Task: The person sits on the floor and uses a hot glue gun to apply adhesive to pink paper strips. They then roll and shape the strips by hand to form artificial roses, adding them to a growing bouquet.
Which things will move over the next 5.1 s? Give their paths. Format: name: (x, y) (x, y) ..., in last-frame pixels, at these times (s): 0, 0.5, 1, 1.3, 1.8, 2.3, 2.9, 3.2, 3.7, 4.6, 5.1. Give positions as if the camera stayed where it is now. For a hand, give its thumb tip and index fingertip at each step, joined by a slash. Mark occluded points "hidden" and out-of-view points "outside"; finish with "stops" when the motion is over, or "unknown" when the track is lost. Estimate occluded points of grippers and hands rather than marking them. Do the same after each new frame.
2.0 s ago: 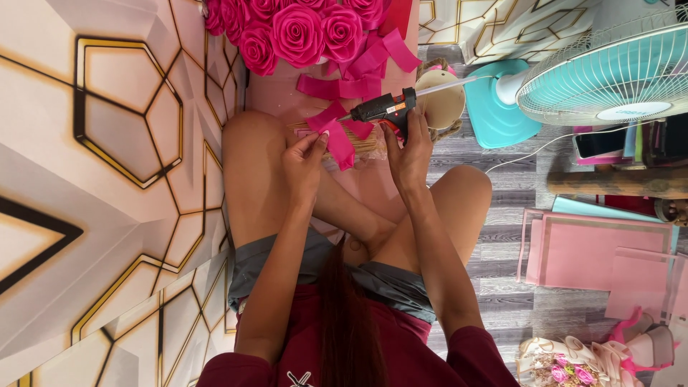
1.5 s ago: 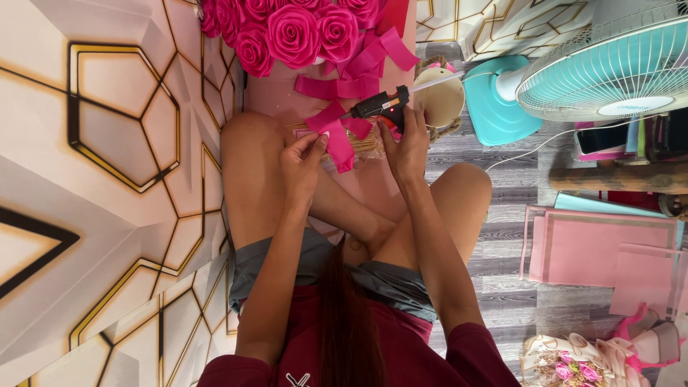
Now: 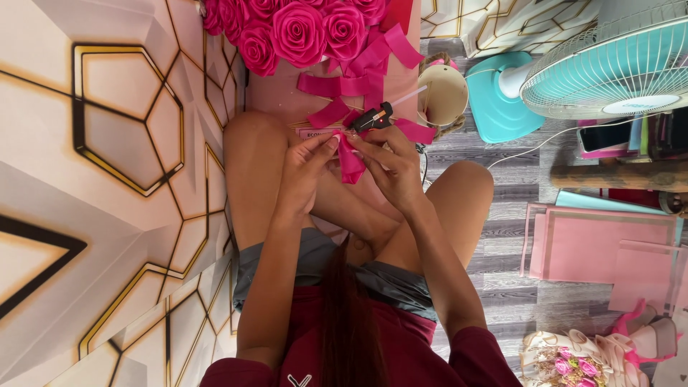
black hot glue gun: (374, 118) (374, 118) (374, 118) (374, 118) (374, 118) (374, 118) (374, 118) (374, 118) (374, 118) (379, 116) (398, 106)
folded pink ribbon petal: (349, 159) (348, 160) (349, 166) (348, 168) (341, 171) (341, 174) (341, 170) (343, 168) (350, 169) (329, 145) (329, 142)
left hand: (333, 143)/(340, 136) (334, 141)/(342, 137) (334, 141)/(343, 140) (337, 143)/(344, 143) (333, 144)/(340, 143) (339, 147)/(344, 149) (337, 147)/(342, 149) (337, 144)/(342, 146) (352, 149)/(358, 146) (328, 145)/(331, 142) (326, 143)/(327, 138)
right hand: (357, 148)/(351, 139) (359, 148)/(350, 149) (360, 155)/(351, 156) (361, 157)/(351, 157) (344, 170)/(342, 161) (346, 176)/(347, 165) (352, 181)/(345, 165) (355, 179)/(354, 162) (357, 160)/(358, 156) (380, 129)/(401, 124) (390, 122)/(414, 113)

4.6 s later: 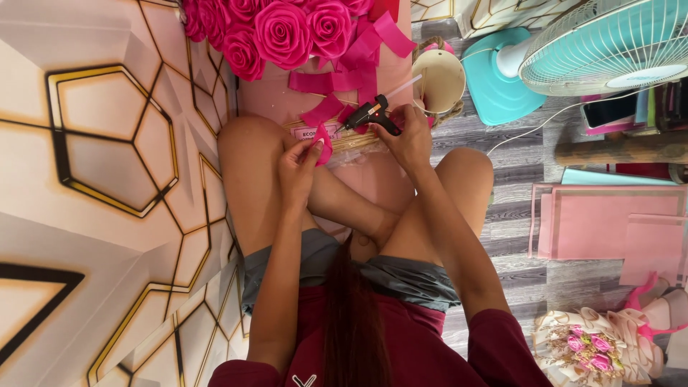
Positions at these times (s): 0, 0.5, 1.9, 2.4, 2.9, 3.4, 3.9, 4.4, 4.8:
black hot glue gun: (371, 113) (389, 102) (364, 104) (365, 103) (365, 104) (365, 104) (365, 104) (379, 93) (373, 109)
right hand: (373, 125)/(394, 118) (383, 117)/(406, 106) (364, 119)/(380, 102) (366, 118)/(381, 100) (364, 119)/(380, 102) (366, 120)/(380, 104) (366, 119)/(380, 103) (371, 107)/(393, 96) (367, 124)/(389, 111)

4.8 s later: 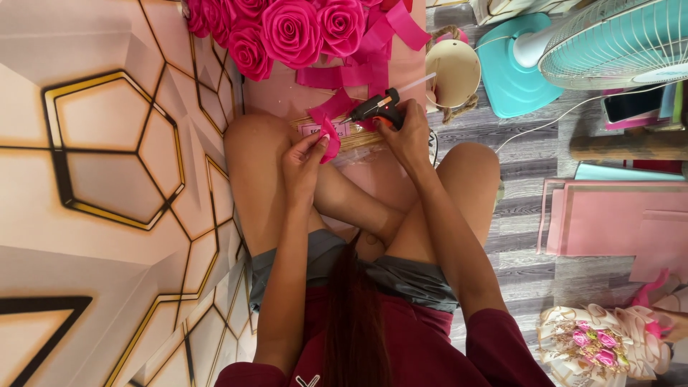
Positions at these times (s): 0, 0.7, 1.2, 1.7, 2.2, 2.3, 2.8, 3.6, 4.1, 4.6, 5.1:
folded pink ribbon petal: (330, 141) (338, 144) (346, 147) (344, 153) (347, 155) (349, 156) (348, 154) (348, 157) (359, 139) (358, 147) (358, 151)
left hand: (325, 142)/(327, 133) (333, 145)/(333, 134) (342, 152)/(341, 138) (334, 146)/(336, 139) (339, 149)/(342, 141) (339, 149)/(342, 142) (339, 146)/(341, 137) (335, 146)/(339, 136) (339, 124)/(346, 117) (347, 134)/(350, 122) (346, 137)/(349, 125)
right hand: (375, 123)/(398, 110) (360, 128)/(360, 117) (349, 143)/(350, 120) (350, 148)/(347, 126) (349, 146)/(345, 133) (350, 146)/(347, 133) (349, 144)/(346, 134) (351, 144)/(346, 137) (355, 124)/(355, 109) (357, 127)/(357, 113) (358, 134)/(359, 119)

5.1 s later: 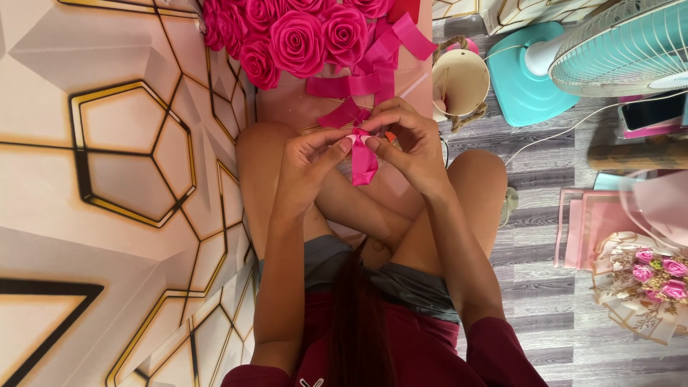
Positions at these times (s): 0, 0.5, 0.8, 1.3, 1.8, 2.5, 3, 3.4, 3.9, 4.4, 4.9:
folded pink ribbon petal: (363, 159) (362, 165) (363, 170) (363, 171) (361, 170) (360, 160) (356, 162) (352, 167) (353, 159) (349, 153) (342, 153)
left hand: (351, 146)/(355, 134) (352, 150)/(355, 139) (351, 151)/(357, 140) (339, 149)/(350, 142) (357, 161)/(355, 141) (359, 161)/(349, 130) (358, 154)/(355, 148) (352, 156)/(354, 151) (349, 154)/(353, 149) (346, 150)/(348, 142) (341, 143)/(341, 140)
right hand: (363, 142)/(364, 128) (360, 146)/(361, 137) (363, 150)/(360, 144) (366, 151)/(360, 145) (373, 147)/(362, 135) (364, 141)/(366, 135) (366, 142)/(366, 138) (355, 145)/(358, 141) (358, 133)/(361, 126) (367, 125)/(355, 124) (370, 126)/(367, 116)

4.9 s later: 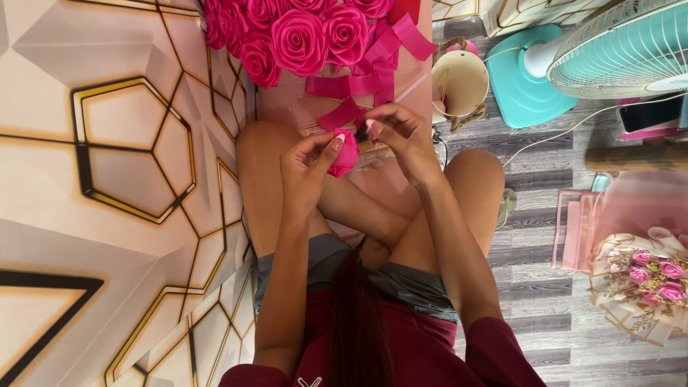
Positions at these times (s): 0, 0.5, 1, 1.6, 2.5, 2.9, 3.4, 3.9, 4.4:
folded pink ribbon petal: (343, 153) (330, 141) (357, 118) (352, 130) (467, 52) (449, 91) stops
flat pink ribbon strip: (327, 86) (327, 86) (327, 86) (327, 86) (327, 86) (327, 86) (327, 86) (318, 96) (309, 106)
left hand: (342, 142)/(342, 139) (323, 135)/(325, 133) (309, 135)/(307, 130) (360, 144)/(356, 138) (282, 141)/(281, 148) (286, 136)/(280, 145) (343, 97)/(339, 72) (335, 91)/(325, 82) (303, 94)/(304, 93)
right hand: (371, 126)/(368, 116) (399, 105)/(387, 121) (371, 136)/(368, 133) (378, 133)/(369, 138) (485, 72)/(481, 78) (473, 87)/(479, 83) (430, 94)/(432, 91) (414, 112)/(420, 108) (384, 142)/(403, 123)

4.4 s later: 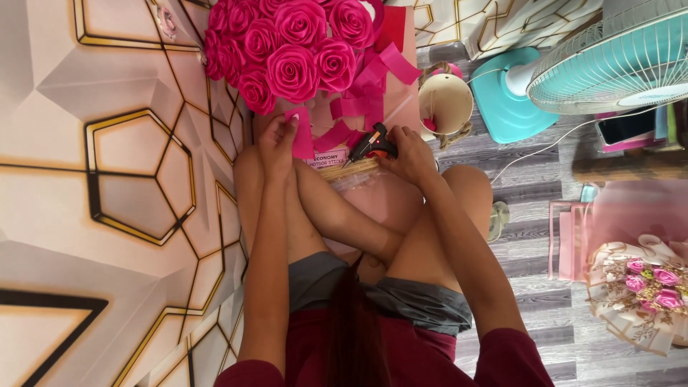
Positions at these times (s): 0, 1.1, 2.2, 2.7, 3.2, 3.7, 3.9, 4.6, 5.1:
black hot glue gun: (376, 141) (387, 146) (395, 139) (388, 143) (383, 140) (386, 129) (389, 120) (366, 126) (367, 127)
flat pink ribbon strip: (301, 132) (347, 176) (349, 158) (346, 171) (329, 167) (282, 163) (279, 162) (286, 163) (288, 165)
left hand: (296, 119)/(297, 118) (354, 172)/(353, 161) (324, 148)/(331, 144) (359, 173)/(352, 161) (345, 168)/(340, 165) (303, 157)/(294, 155) (306, 154)/(293, 152) (308, 158)/(298, 157) (308, 156)/(302, 162)
right hand: (376, 161)/(393, 142) (368, 169)/(374, 150) (374, 154)/(384, 143) (366, 163)/(375, 148) (369, 159)/(377, 148) (377, 140)/(393, 138) (384, 129)/(400, 131) (370, 130)/(389, 133) (370, 130)/(388, 131)

